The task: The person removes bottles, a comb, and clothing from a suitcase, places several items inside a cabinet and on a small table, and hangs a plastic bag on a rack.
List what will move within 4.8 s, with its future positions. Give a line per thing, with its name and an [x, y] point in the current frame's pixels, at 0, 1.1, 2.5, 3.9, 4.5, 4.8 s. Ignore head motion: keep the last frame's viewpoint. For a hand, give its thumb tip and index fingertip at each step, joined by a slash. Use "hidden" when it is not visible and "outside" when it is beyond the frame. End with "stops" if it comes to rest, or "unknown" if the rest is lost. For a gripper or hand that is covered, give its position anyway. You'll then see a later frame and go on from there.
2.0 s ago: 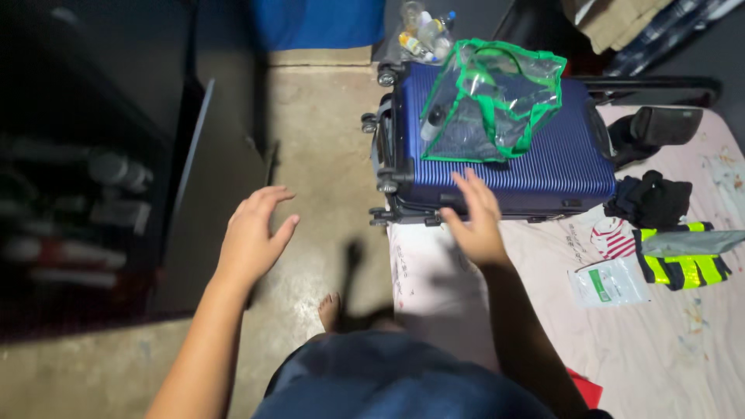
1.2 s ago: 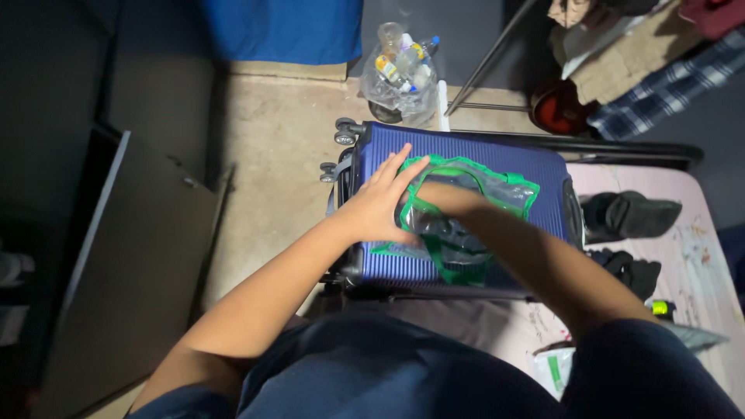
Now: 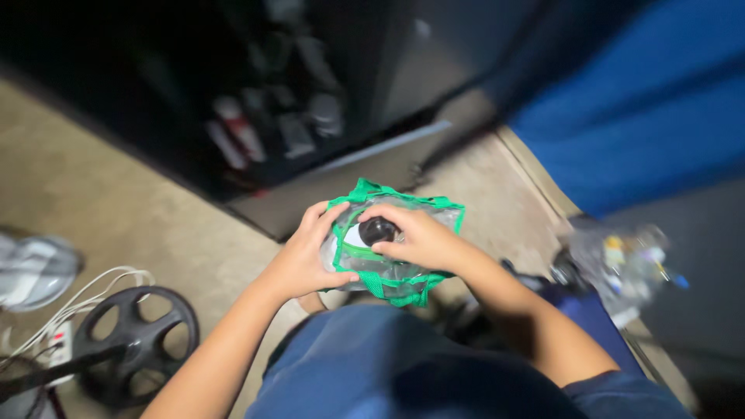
clear plastic bag with green trim: [393, 244] [317, 222] [572, 186] [728, 112] [724, 182] outside
left hand: [355, 283]/[345, 206] [301, 259]/[259, 206] [522, 203]/[578, 148] [725, 83]/outside [721, 125]/outside [744, 156]/outside
right hand: [377, 251]/[365, 222] [303, 149]/[298, 129] [658, 203]/[678, 182] [710, 117]/outside outside outside

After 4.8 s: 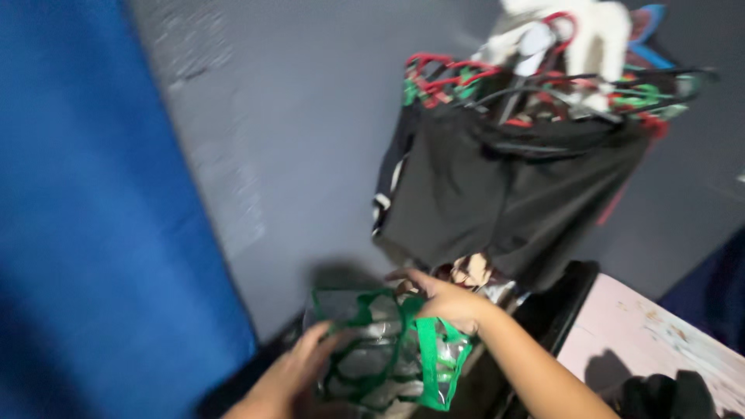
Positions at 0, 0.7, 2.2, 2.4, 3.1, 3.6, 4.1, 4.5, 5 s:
clear plastic bag with green trim: [390, 347] [443, 285] [473, 170] [476, 173] [472, 176] [455, 176] stops
left hand: [338, 397]/[346, 341] [469, 213]/[479, 188] [525, 29]/[528, 11] [535, 27]/[535, 14] [490, 52]/[495, 55] [499, 39]/[492, 10] [418, 161]/[414, 106] [360, 343]/[360, 284] outside
right hand: [423, 325]/[396, 284] [459, 194]/[447, 156] [541, 37]/[563, 32] [559, 22]/[574, 18] [549, 46]/[540, 30] [571, 50]/[577, 24] [547, 207]/[575, 167] [483, 407]/[552, 369] outside

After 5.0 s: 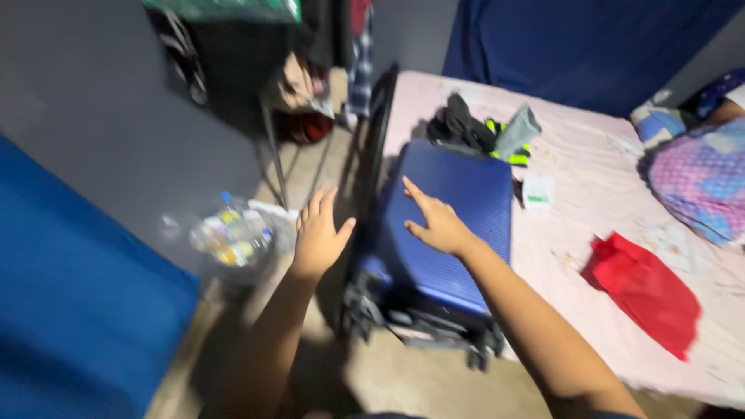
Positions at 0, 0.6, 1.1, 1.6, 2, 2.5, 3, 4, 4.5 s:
black leather pouch: [456, 113] [456, 113] [456, 113] [456, 113] [456, 113] [467, 113] [428, 234] [412, 281] [449, 249]
black protein powder tub: [443, 128] [443, 128] [443, 128] [443, 128] [443, 128] [443, 128] [456, 136] [475, 166] [470, 172]
left hand: [352, 221]/[333, 186] [415, 259]/[392, 235] [466, 236]/[440, 218] [487, 210]/[463, 196] [476, 145]/[446, 137] [473, 121]/[451, 127] [434, 241]/[423, 248] [421, 294]/[399, 310] [527, 198]/[507, 190]
right hand: [408, 230]/[407, 178] [511, 252]/[498, 207] [522, 214]/[506, 186] [493, 186]/[485, 165] [482, 154]/[479, 140] [475, 139]/[467, 138] [449, 141]/[444, 110] [499, 164]/[472, 129] [503, 152]/[493, 129]

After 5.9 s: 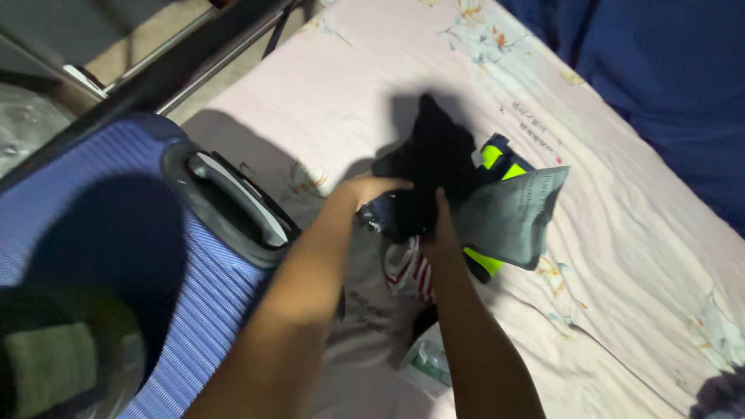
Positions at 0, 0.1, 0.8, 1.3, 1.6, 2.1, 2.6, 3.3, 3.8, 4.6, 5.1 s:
stack of folded dark clothes: [424, 169] [431, 163] outside outside outside stops
pale green creatine pouch: [514, 216] [514, 216] [514, 216] [514, 216] [514, 216] [514, 216] [528, 195] [425, 137] [372, 145] outside hidden
neon yellow and navy safety vest: [498, 175] [498, 175] [498, 175] [498, 175] [498, 175] [498, 175] [498, 175] [508, 194] [521, 200] [481, 416] outside
left hand: [411, 188]/[403, 183] [411, 189]/[403, 177] outside outside outside [391, 410]/[376, 338] [515, 264]/[505, 203] [419, 152]/[410, 151] [361, 163]/[364, 169] unknown
right hand: [443, 191]/[422, 185] [446, 189]/[426, 181] outside outside outside [494, 365]/[497, 339] [545, 237]/[554, 219] [553, 221]/[548, 228] [571, 226]/[557, 205] outside outside

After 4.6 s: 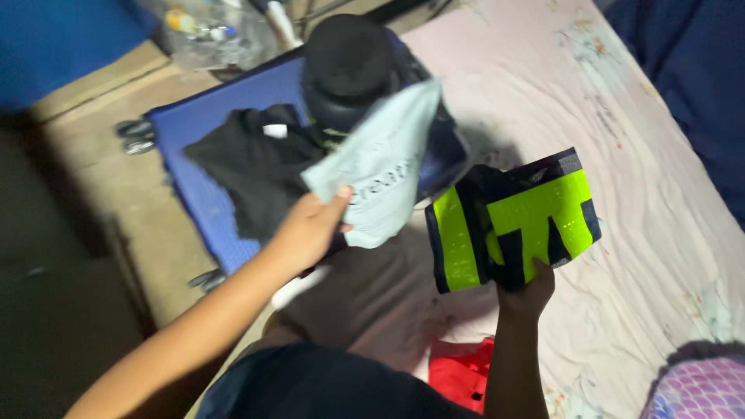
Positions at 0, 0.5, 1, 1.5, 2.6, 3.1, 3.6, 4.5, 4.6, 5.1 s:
pale green creatine pouch: [380, 166] [112, 24] [203, 80] [202, 75] hidden hidden hidden [131, 87] stops
neon yellow and navy safety vest: [512, 223] [458, 222] [412, 210] [297, 186] [264, 179] [293, 173] [284, 172] [265, 170] [262, 169] [236, 168]
coiled black belt: [507, 221] [507, 221] [507, 221] [507, 221] [507, 221] [486, 217] [486, 220] [440, 229] [403, 226] [314, 167]
white packet with green label: [493, 235] [493, 235] [493, 235] [493, 235] [493, 235] [481, 244] [438, 287] stops
left hand: [347, 188]/[360, 205] [87, 73]/[107, 78] [181, 120]/[185, 102] [189, 129]/[184, 97] [255, 186]/[228, 161] [302, 184]/[288, 144] unknown
right hand: [538, 259]/[534, 231] [477, 271]/[466, 234] [406, 254]/[403, 215] [286, 216]/[303, 201] [531, 213]/[550, 207] [503, 223]/[505, 221] [494, 214]/[508, 220] [475, 227]/[444, 200] [441, 209]/[402, 188] [361, 156]/[325, 131]

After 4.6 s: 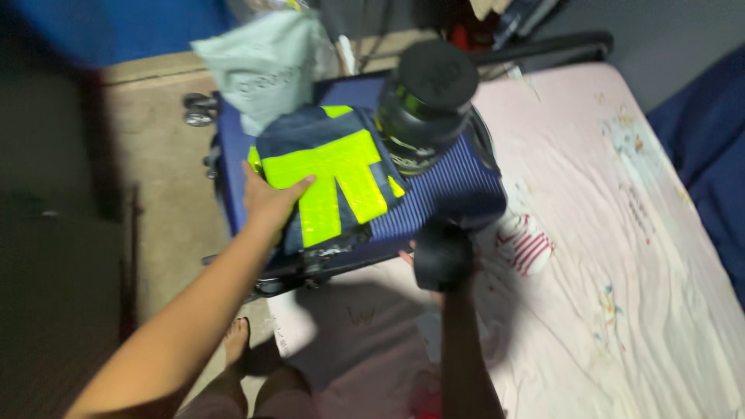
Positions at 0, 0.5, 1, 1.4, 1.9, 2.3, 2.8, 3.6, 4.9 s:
stack of folded dark clothes: [335, 244] [335, 244] [335, 244] [335, 244] [335, 244] [326, 189] [291, 224] [18, 237] outside
neon yellow and navy safety vest: [326, 175] [303, 168] [421, 42] [426, 79] [424, 85] [424, 85] [424, 85] [424, 85] hidden
coiled black belt: [442, 256] [383, 182] [507, 81] [534, 127] [373, 199] [353, 185] [304, 216] [11, 210] outside
left hand: [310, 180]/[242, 159] [287, 190]/[247, 169] [394, 66]/[346, 19] [401, 91]/[354, 45] [287, 172]/[256, 172] [307, 182]/[303, 195] [252, 222]/[264, 212] outside outside
right hand: [484, 246]/[447, 220] [430, 180]/[397, 152] [564, 82]/[533, 56] [586, 137]/[556, 100] [398, 184]/[384, 169] [370, 176]/[372, 163] [318, 194]/[324, 177] outside outside

